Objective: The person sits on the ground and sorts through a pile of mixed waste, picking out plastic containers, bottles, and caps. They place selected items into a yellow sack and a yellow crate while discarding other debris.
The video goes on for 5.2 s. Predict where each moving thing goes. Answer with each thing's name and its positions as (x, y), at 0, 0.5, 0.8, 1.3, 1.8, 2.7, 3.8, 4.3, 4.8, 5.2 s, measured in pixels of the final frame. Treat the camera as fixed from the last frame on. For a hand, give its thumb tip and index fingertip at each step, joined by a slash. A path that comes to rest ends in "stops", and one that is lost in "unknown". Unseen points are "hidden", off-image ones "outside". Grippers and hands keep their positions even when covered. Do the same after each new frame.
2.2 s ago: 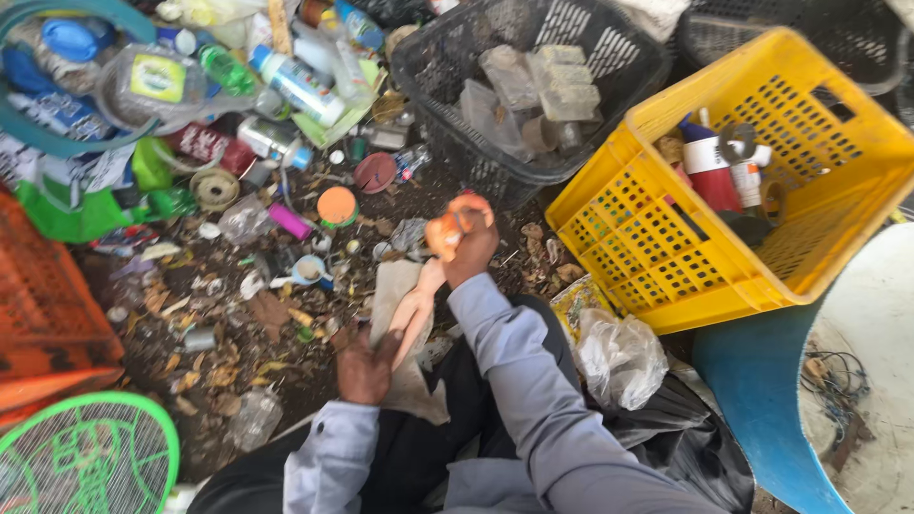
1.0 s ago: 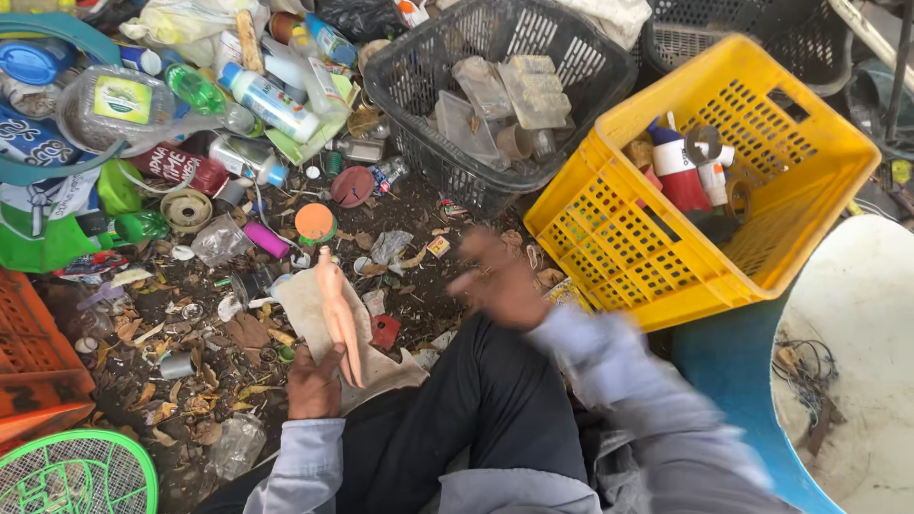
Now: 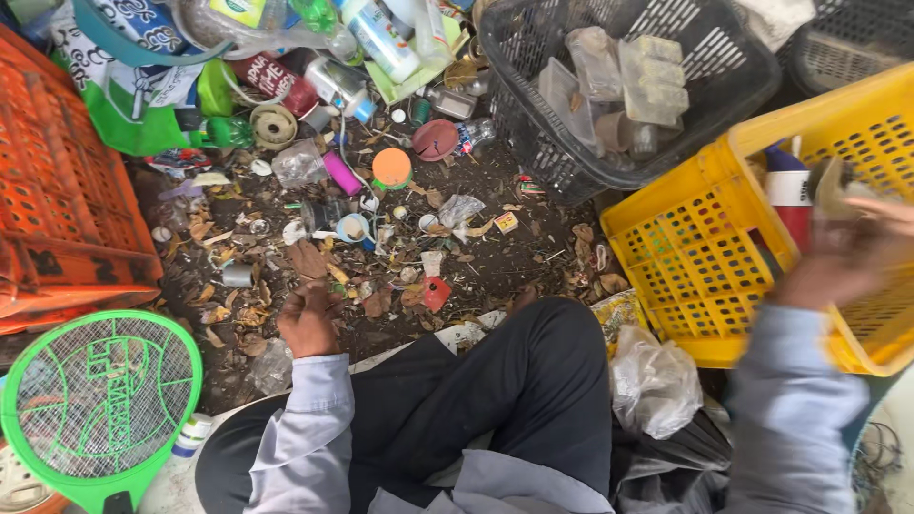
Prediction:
orange and green round container: (391, 168) (395, 183) (357, 270) (376, 291) (377, 291) (382, 288) (393, 305) (410, 267) hidden hidden
maroon round lid: (436, 140) (436, 140) (436, 140) (377, 210) (313, 270) (838, 266) hidden hidden hidden hidden
magenta plastic cylinder: (341, 173) (341, 173) (341, 173) (341, 173) (340, 173) hidden (790, 216) stops
small dark jar: (323, 216) (323, 216) (323, 216) (323, 216) (323, 216) (323, 216) (317, 208) (307, 311) (114, 340) hidden
left hand: (321, 285)/(323, 283) (335, 280)/(338, 283) (345, 271)/(330, 265) (359, 282)/(332, 262) (315, 278)/(299, 269) (398, 302)/(367, 263) (332, 211)/(324, 208) (301, 303)/(292, 306) (109, 339)/(81, 335) (25, 427)/outside
right hand: (815, 216)/(814, 203) (402, 199)/(380, 157) (385, 219)/(370, 173) (400, 212)/(388, 193) (346, 195)/(359, 183) (598, 251)/(616, 221) (413, 314)/(390, 291) (426, 284)/(414, 243) (582, 268)/(593, 233) (384, 330)/(367, 295)

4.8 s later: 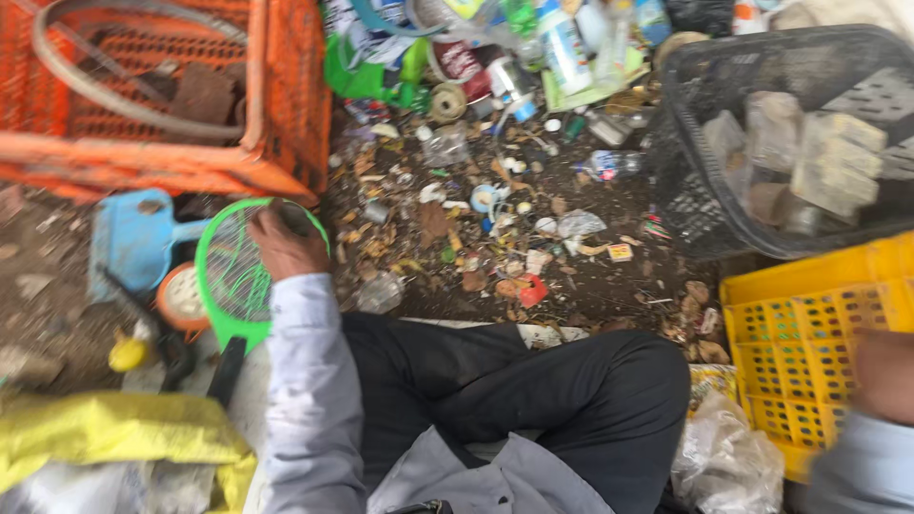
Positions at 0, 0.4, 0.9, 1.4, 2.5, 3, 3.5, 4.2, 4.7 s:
small grey cup: (376, 211) (376, 211) (450, 246) (517, 277) hidden hidden hidden hidden hidden
light blue plastic scoop: (486, 198) (486, 198) (486, 198) (486, 198) (463, 231) (495, 288) (507, 273) hidden hidden
left hand: (292, 216)/(278, 206) (213, 258)/(193, 247) (378, 211)/(365, 210) (484, 244)/(480, 243) (465, 239)/(458, 232) (432, 247)/(431, 249) (449, 266)/(452, 249) (440, 246)/(440, 247) (482, 260)/(490, 270)
right hand: (702, 310)/(729, 279) (486, 297)/(484, 262) (500, 289)/(501, 259) (511, 281)/(516, 267) (506, 273)/(497, 260) (526, 272)/(525, 261) (514, 284)/(512, 278) (516, 292)/(526, 290) (491, 283)/(499, 272)

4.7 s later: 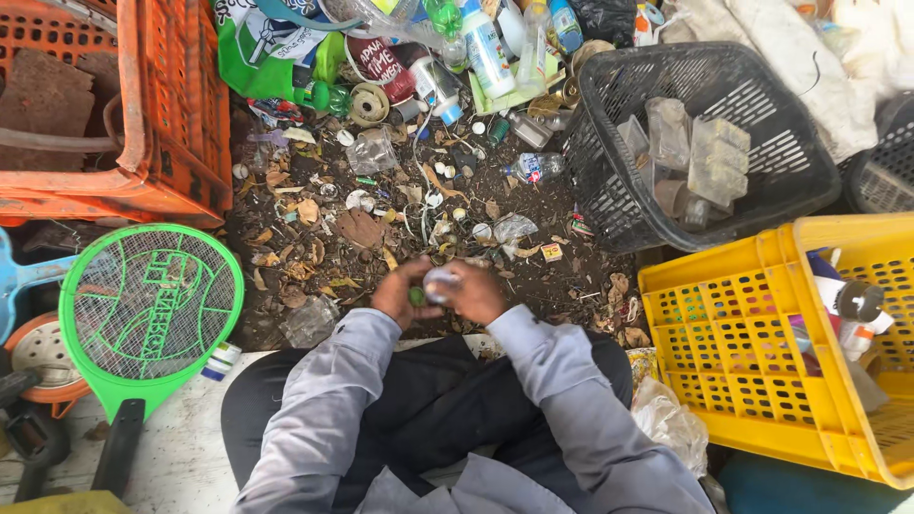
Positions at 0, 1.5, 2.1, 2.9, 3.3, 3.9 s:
thin translucent tube: (420, 171) (420, 171) (420, 171) (420, 171) (496, 237) (688, 340)
white bottle cap: (481, 231) (498, 209) hidden hidden hidden hidden
lavender cap: (440, 283) hidden (433, 279) (882, 300) hidden hidden
left hand: (424, 265)/(433, 274) (428, 240)/(424, 240) (416, 241)/(428, 246) (436, 266)/(431, 265) (466, 268)/(466, 260) (389, 228)/(394, 228)
right hand: (435, 287)/(441, 275) (496, 209)/(495, 196) (458, 260)/(442, 260) (904, 285)/(893, 289) (536, 300)/(555, 240) (678, 350)/(693, 358)

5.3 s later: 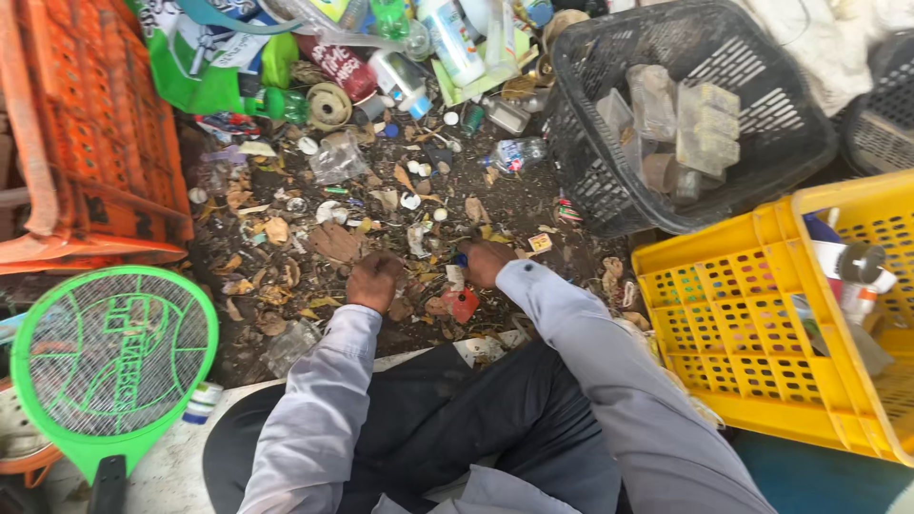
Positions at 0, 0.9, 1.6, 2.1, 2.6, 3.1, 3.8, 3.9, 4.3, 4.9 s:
dark blue bottle cap: (461, 260) hidden hidden hidden (89, 298) (104, 288) (214, 265) (235, 257) hidden hidden
small white caps: (418, 168) (418, 168) (408, 169) (421, 185) (209, 210) (283, 226) (388, 249) (399, 253) hidden hidden
clear plastic blister pack: hidden hidden hidden hidden hidden hidden (380, 213) (380, 201) (397, 191) (397, 191)
left hand: (395, 262)/(396, 259) (382, 249)/(386, 251) (376, 244)/(382, 247) (343, 229)/(356, 227) (35, 272)/(38, 268) (48, 266)/(54, 263) (181, 238)/(186, 239) (210, 232)/(214, 234) (354, 256)/(350, 252) (390, 294)/(381, 287)
right hand: (469, 266)/(468, 255) (416, 234)/(407, 218) (410, 175)/(419, 170) (396, 170)/(398, 158) (199, 212)/(196, 202) (225, 189)/(236, 176) (387, 224)/(383, 221) (401, 233)/(398, 221) (813, 359)/(788, 329) (687, 384)/(694, 360)

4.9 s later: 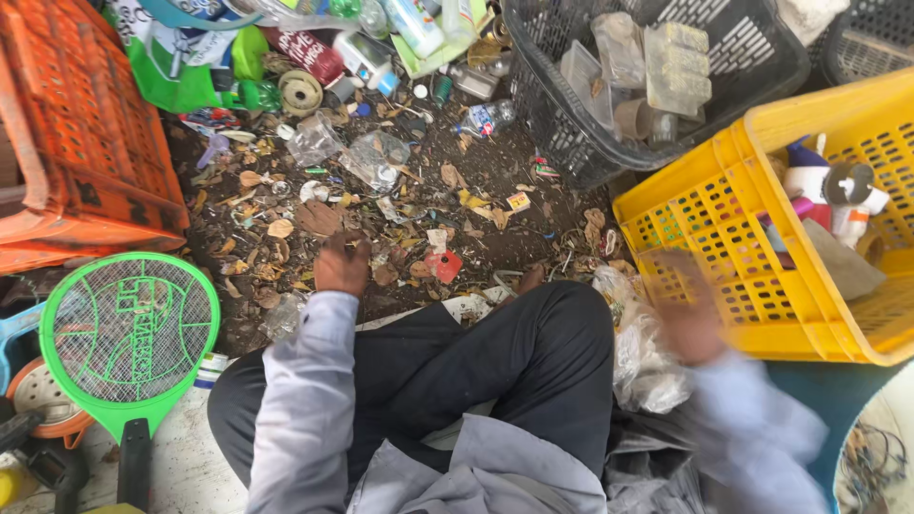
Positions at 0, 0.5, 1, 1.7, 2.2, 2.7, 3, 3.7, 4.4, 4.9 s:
dark blue bottle cap: hidden hidden (351, 252) hidden hidden outside hidden hidden hidden hidden
clear plastic blister pack: (376, 160) (376, 160) (376, 160) (376, 160) (376, 160) (376, 160) (376, 160) (376, 160) (354, 171) (446, 193)
left hand: (366, 245)/(358, 240) (355, 237)/(349, 232) (328, 218)/(359, 228) (352, 221)/(368, 230) (453, 251)/(463, 247) (349, 216)/(353, 214) (351, 222)/(350, 220) (359, 229)/(359, 218) (338, 214)/(341, 210) (317, 207)/(318, 203)
right hand: (650, 308)/(654, 282) (445, 267)/(448, 267) (420, 237)/(412, 223) (619, 237)/(613, 217) (563, 288)/(546, 274) (718, 194)/(706, 182) (455, 200)/(441, 189) (402, 134)/(400, 123) (374, 182)/(379, 165) (479, 192)/(479, 189)

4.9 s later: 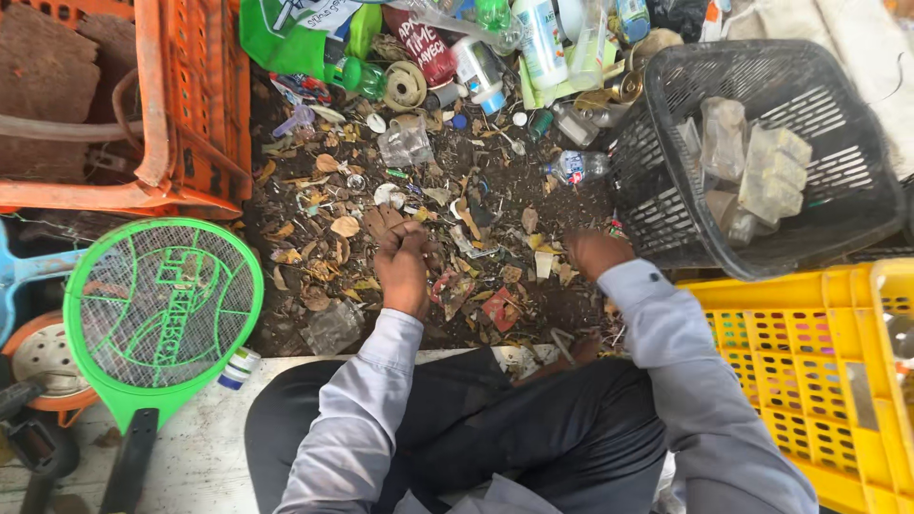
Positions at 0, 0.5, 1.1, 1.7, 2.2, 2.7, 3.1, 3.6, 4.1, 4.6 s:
red plastic piece: (500, 308) (500, 308) (500, 308) (500, 308) (500, 308) (500, 308) (509, 323) (576, 318) (630, 314) (630, 314)
clear plastic blister pack: (529, 235) (599, 272) (599, 272) (599, 272) (599, 272) (599, 272) (599, 272) hidden hidden hidden
left hand: (417, 230)/(418, 225) (418, 233)/(420, 229) (427, 238)/(427, 233) (443, 244)/(443, 236) (410, 270)/(422, 275) (420, 288)/(428, 266) (293, 440)/(299, 414) outside outside/(293, 509) (380, 246)/(370, 239)
right hand: (563, 244)/(563, 239) (493, 228)/(500, 218) (554, 247)/(547, 242) (831, 287)/(829, 280) (544, 252)/(547, 248) (862, 278)/(866, 269) (490, 302)/(482, 284) (552, 280)/(548, 275) (522, 266)/(514, 256) (442, 265)/(435, 234)

